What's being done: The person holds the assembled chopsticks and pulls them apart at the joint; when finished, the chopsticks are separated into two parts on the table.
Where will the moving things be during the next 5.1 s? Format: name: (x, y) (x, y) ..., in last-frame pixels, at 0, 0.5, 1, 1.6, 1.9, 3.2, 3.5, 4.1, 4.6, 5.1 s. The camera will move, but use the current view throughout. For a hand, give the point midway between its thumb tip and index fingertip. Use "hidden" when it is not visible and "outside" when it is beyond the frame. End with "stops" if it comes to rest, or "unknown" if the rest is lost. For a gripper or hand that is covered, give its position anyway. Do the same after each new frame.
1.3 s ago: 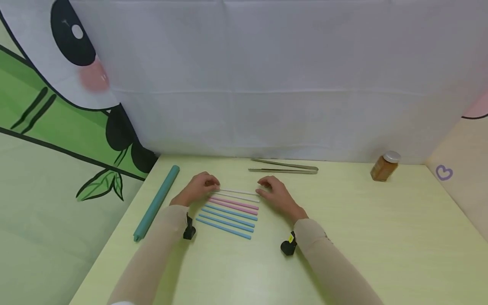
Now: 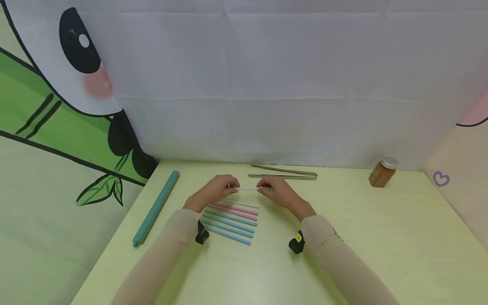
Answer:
white chopstick half: (237, 188) (245, 186) (235, 181) (239, 183) (268, 190) (295, 195) stops
white chopstick half: (258, 189) (267, 188) (289, 179) (326, 189) (324, 194) (323, 196) (324, 197) stops
left hand: (232, 190) (245, 187) (233, 183) (241, 183) (269, 190) (291, 194) (291, 194) (293, 194) (294, 193) (277, 179)
right hand: (251, 189) (254, 188) (278, 181) (312, 189) (312, 194) (311, 195) (311, 196) (313, 196) (314, 196) (309, 187)

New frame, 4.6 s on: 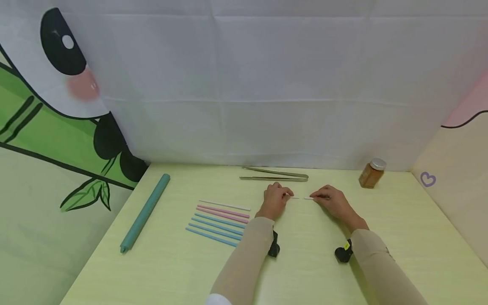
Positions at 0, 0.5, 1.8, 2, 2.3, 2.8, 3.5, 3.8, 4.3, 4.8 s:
white chopstick half: (213, 203) (213, 203) (213, 203) (215, 203) (215, 203) (219, 196) (236, 196) (242, 195) (244, 194) (248, 194)
white chopstick half: (238, 208) (238, 208) (238, 208) (237, 208) (238, 207) (243, 199) (258, 198) (264, 195) (268, 196) (291, 196)
left hand: (285, 195) (267, 181) (208, 198) (208, 200) (208, 200) (210, 196) (238, 197) (242, 196) (243, 194) unknown
right hand: (305, 198) (300, 189) (243, 203) (241, 205) (241, 207) (243, 200) (249, 199) (252, 196) (254, 195) unknown

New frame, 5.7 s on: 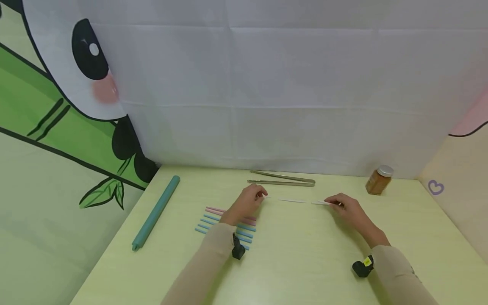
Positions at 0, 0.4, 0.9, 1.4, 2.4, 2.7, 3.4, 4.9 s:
white chopstick half: (263, 197) (288, 207) (291, 206) (293, 206) (296, 204) (298, 208) stops
left hand: (259, 196) (281, 205) (284, 206) (286, 205) (287, 204) (288, 200) (250, 180) (216, 209)
right hand: (320, 203) (316, 208) (317, 209) (319, 209) (320, 209) (320, 206) (288, 199) (248, 217)

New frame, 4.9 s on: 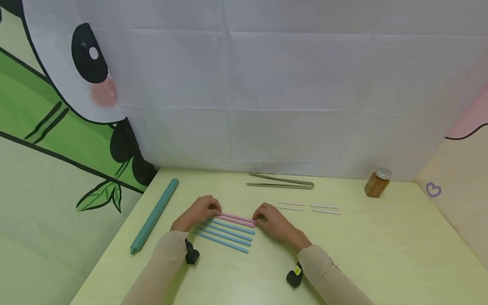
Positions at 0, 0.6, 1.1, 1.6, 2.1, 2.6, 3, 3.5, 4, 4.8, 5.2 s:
pink chopstick half: (222, 214) (234, 206) (247, 205) (243, 199) (246, 199) (264, 207) (282, 216) (290, 215) stops
pink chopstick half: (246, 219) (256, 208) (269, 208) (283, 204) (297, 204) (329, 209) (330, 216) stops
left hand: (214, 211) (229, 205) (246, 206) (243, 201) (246, 200) (261, 207) (278, 213) (286, 214) stops
right hand: (246, 220) (250, 209) (256, 207) (269, 204) (284, 204) (317, 208) (318, 215) stops

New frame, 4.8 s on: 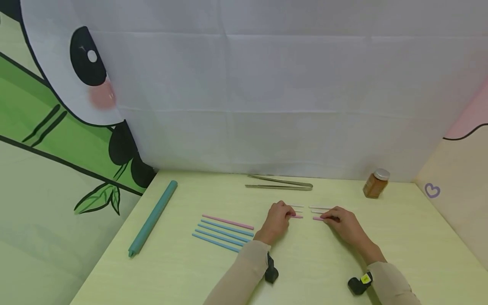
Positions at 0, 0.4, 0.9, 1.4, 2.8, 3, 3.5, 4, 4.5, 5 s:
pink chopstick half: (215, 219) (215, 219) (215, 219) (215, 219) (222, 218) (222, 218) (228, 213) (243, 210) (250, 208) (253, 208)
pink chopstick half: (241, 225) (241, 225) (241, 225) (241, 225) (247, 223) (247, 223) (253, 215) (264, 213) (272, 210) (275, 211)
left hand: (285, 215) (285, 214) (286, 211) (257, 190) (214, 215) (214, 216) (220, 212) (241, 212) (248, 209) (251, 209)
right hand: (315, 219) (315, 218) (316, 215) (307, 205) (246, 223) (246, 224) (249, 217) (251, 214) (258, 212) (261, 212)

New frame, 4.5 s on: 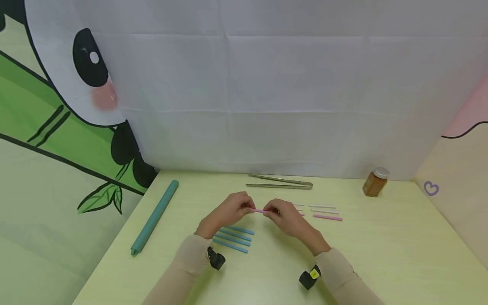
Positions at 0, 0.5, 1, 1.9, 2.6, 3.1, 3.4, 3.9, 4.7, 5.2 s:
pink chopstick half: (249, 210) (252, 210) (255, 210) (244, 202) (235, 204) (281, 219) (284, 219) (288, 219) stops
pink chopstick half: (271, 213) (274, 213) (278, 213) (293, 206) (339, 215) (329, 224) stops
left hand: (247, 211) (250, 211) (253, 210) (240, 203) (234, 204) (276, 219) (279, 219) (282, 218) stops
right hand: (257, 213) (260, 214) (264, 214) (284, 208) (328, 215) (320, 221) stops

